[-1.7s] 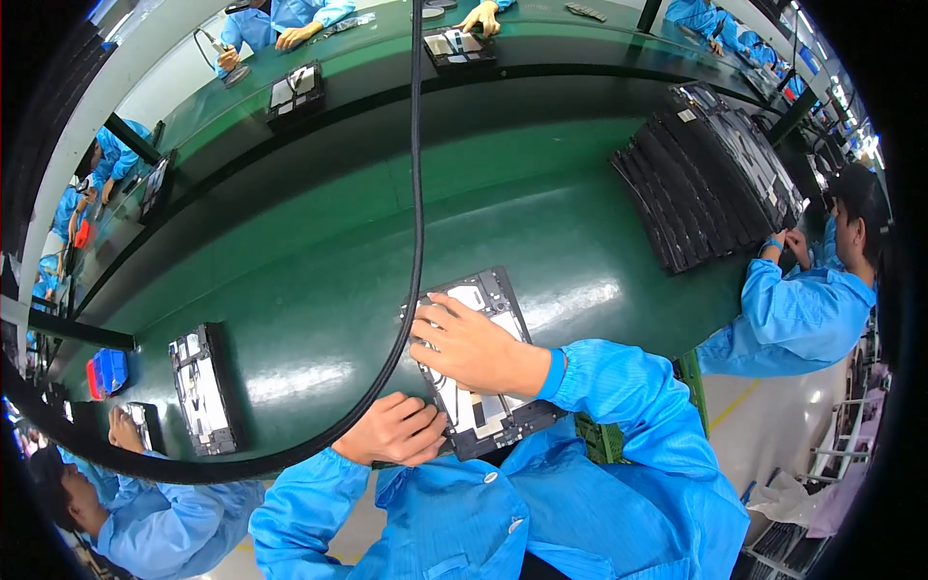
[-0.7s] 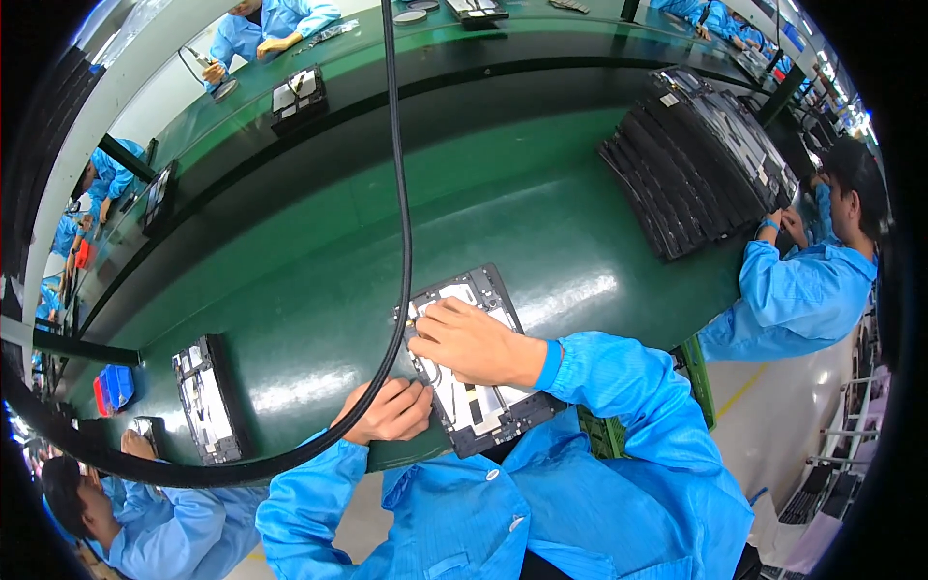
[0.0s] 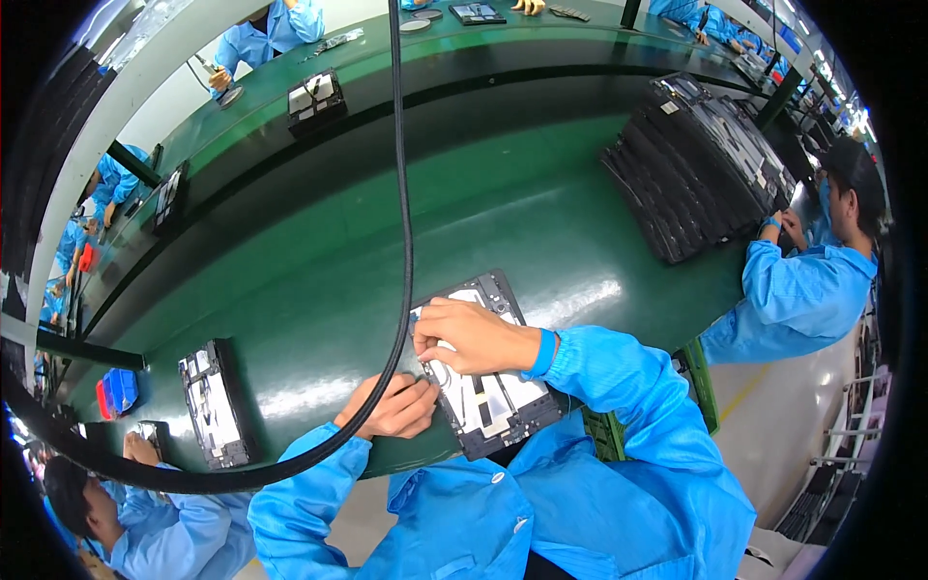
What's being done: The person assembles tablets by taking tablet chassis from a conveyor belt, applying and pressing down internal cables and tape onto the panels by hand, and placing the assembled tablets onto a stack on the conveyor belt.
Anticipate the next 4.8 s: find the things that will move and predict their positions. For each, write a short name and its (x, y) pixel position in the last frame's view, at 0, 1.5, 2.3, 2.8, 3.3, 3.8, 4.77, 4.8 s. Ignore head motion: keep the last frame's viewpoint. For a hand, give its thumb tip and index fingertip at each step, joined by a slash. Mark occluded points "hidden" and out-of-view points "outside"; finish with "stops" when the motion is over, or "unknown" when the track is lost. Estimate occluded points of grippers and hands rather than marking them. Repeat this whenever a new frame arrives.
black tablet chassis with silver panel and cables: (483, 364) (489, 364) (486, 366) (511, 367) (491, 291) (362, 194) (319, 209) (319, 209)
black tablet chassis with silver panel and cables: (718, 152) (718, 152) (718, 152) (718, 152) (718, 152) (631, 141) (462, 344) (462, 345)
left hand: (424, 404)/(437, 391) (421, 384)/(429, 370) (411, 377)/(419, 351) (415, 387)/(419, 357) (463, 384)/(474, 342) (351, 267)/(340, 231) (389, 346)/(375, 312) (389, 343)/(377, 310)
right hand: (425, 360)/(428, 351) (423, 339)/(421, 332) (423, 334)/(410, 328) (460, 305)/(429, 279) (699, 178)/(701, 127) (651, 246)/(670, 132) (472, 437)/(502, 347) (476, 441)/(504, 351)

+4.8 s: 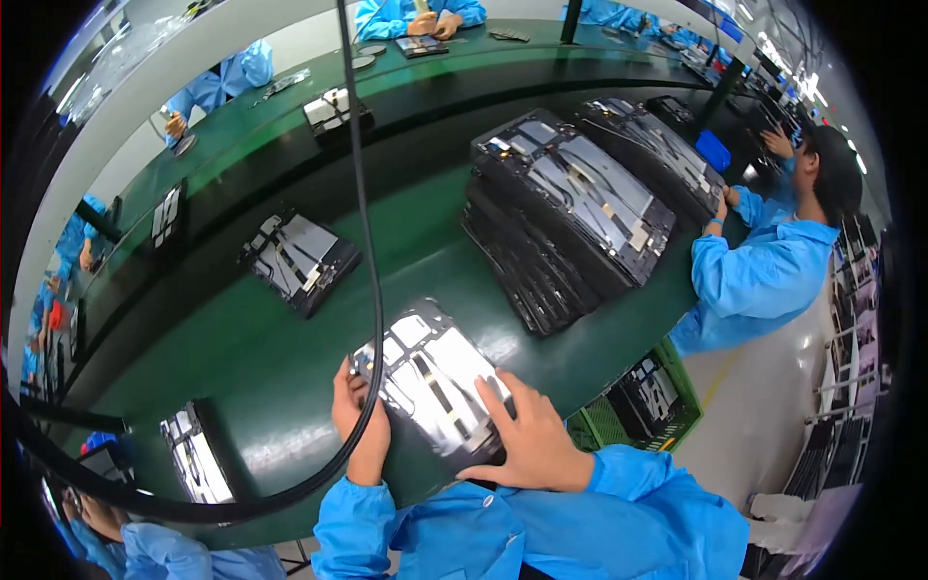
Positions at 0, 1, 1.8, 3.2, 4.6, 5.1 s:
black tablet chassis with silver panel and cables: (438, 380) (447, 432) (447, 431) (446, 428) (452, 419) (451, 419)
left hand: (365, 387)/(349, 356) (389, 427)/(384, 364) (390, 429)/(391, 370) (386, 442)/(391, 416) (471, 430)/(477, 402) (469, 432)/(479, 402)
right hand: (465, 469)/(479, 379) (415, 382)/(415, 371) (426, 397)/(432, 393) (442, 410)/(445, 404) (483, 381)/(492, 375) (481, 379)/(492, 373)

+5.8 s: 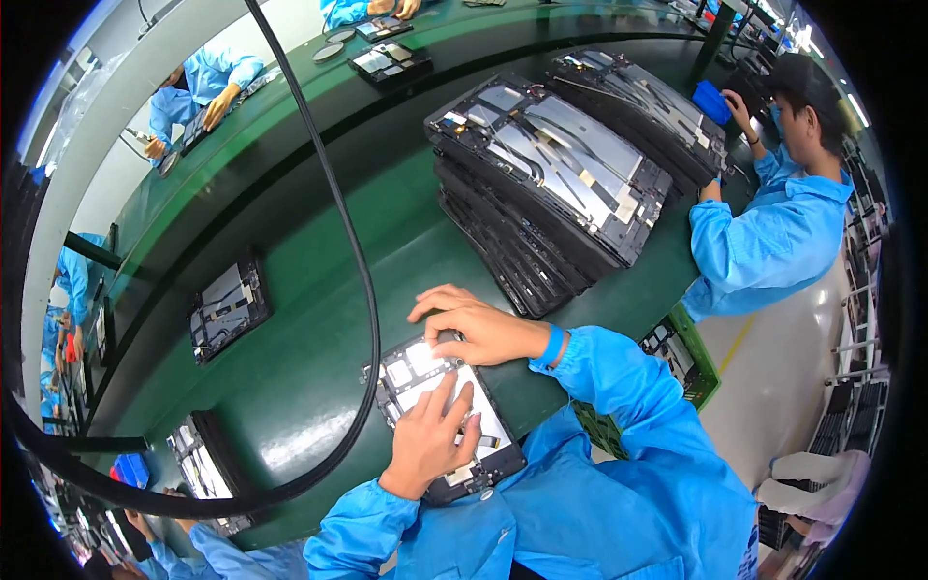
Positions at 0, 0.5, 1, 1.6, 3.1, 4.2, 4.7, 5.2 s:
left hand: (473, 415)/(470, 386) (461, 410)/(464, 381) (459, 404)/(458, 377) (457, 404)/(455, 391) (459, 408)/(460, 388) (455, 410)/(456, 386) (445, 407)/(455, 382) (442, 406)/(453, 381)
right hand: (437, 357)/(441, 349) (427, 357)/(429, 354) (431, 357)/(413, 338) (457, 369)/(402, 314) (441, 359)/(413, 322) (434, 359)/(412, 328) (425, 364)/(414, 345) (421, 365)/(414, 349)

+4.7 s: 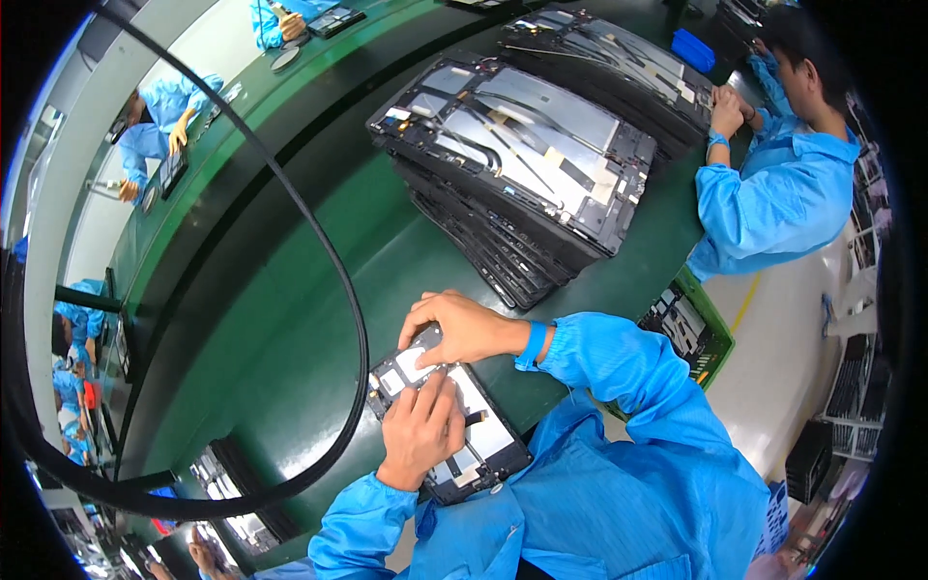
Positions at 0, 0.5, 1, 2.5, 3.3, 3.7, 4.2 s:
left hand: (447, 407)/(453, 381) (443, 406)/(450, 382) (443, 404)/(449, 383) (408, 470)/(409, 455) (427, 486)/(429, 467) (427, 480)/(427, 465) (417, 466)/(415, 449)
right hand: (421, 367)/(408, 348) (417, 368)/(409, 352) (448, 367)/(398, 341) (424, 409)/(404, 411) (437, 437)/(424, 434) (419, 428)/(404, 427) (414, 413)/(397, 409)

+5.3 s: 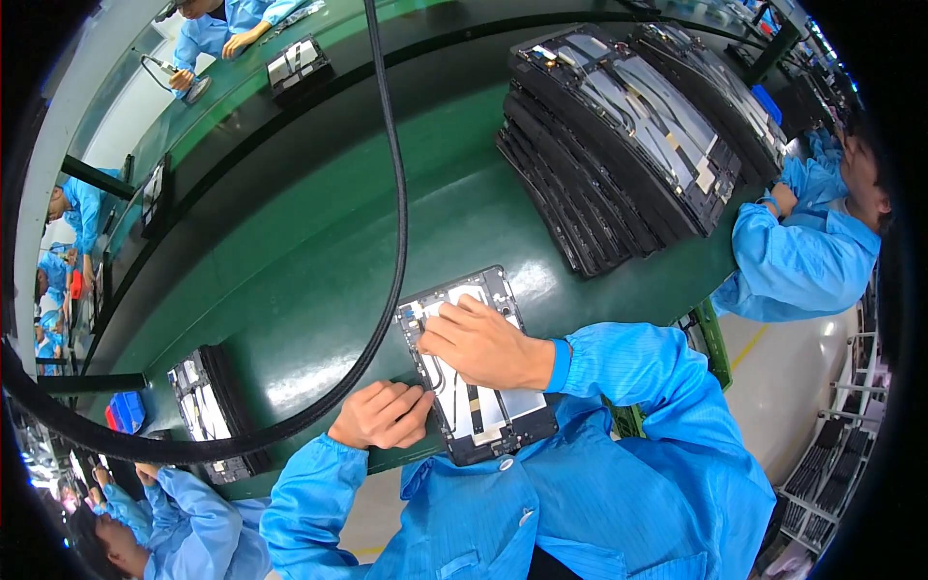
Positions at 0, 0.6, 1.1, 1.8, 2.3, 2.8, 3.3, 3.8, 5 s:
left hand: (417, 414)/(429, 394) (416, 408)/(427, 392) (412, 406)/(425, 388) (409, 401)/(421, 385) (400, 376)/(411, 359) (405, 392)/(417, 371) (414, 397)/(419, 378) (411, 404)/(419, 386) (405, 385)/(410, 365)
right hand: (438, 353)/(428, 344) (417, 349)/(414, 345) (411, 345)/(408, 341) (408, 346)/(403, 341) (408, 337)/(394, 323) (409, 334)/(396, 320) (409, 336)/(398, 323) (409, 337)/(397, 324) (407, 341)/(402, 334)

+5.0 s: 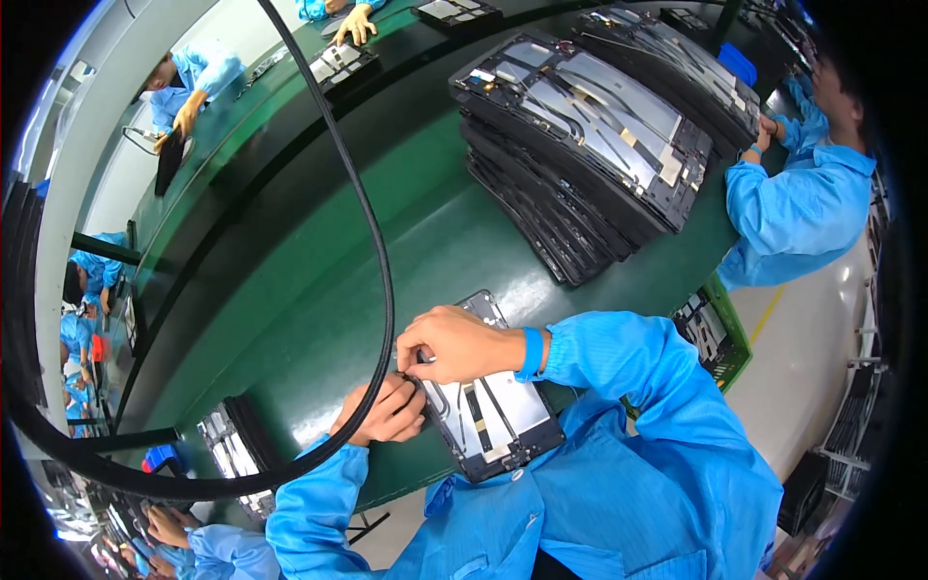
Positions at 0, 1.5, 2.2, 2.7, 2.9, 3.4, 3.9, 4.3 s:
black tablet chassis with silver panel and cables: (481, 387) (486, 399) (398, 304) (274, 234) (268, 235) (255, 253) stops
black tablet chassis with silver panel and cables: (587, 117) (587, 117) (583, 117) (575, 109) (593, 82) (601, 99) (473, 372) (469, 367)
left hand: (418, 411)/(419, 392) (428, 422)/(434, 398) (425, 386)/(430, 344) (309, 283)/(305, 255) (314, 293)/(309, 263) (335, 314)/(329, 287) (354, 350)/(359, 328) (376, 333)/(376, 310)
right hand: (412, 371)/(406, 365) (442, 369)/(411, 345) (681, 235)/(660, 184) (656, 230)/(638, 153) (685, 172)/(663, 117) (653, 235)/(662, 202) (490, 452)/(490, 448) (454, 372)/(439, 355)

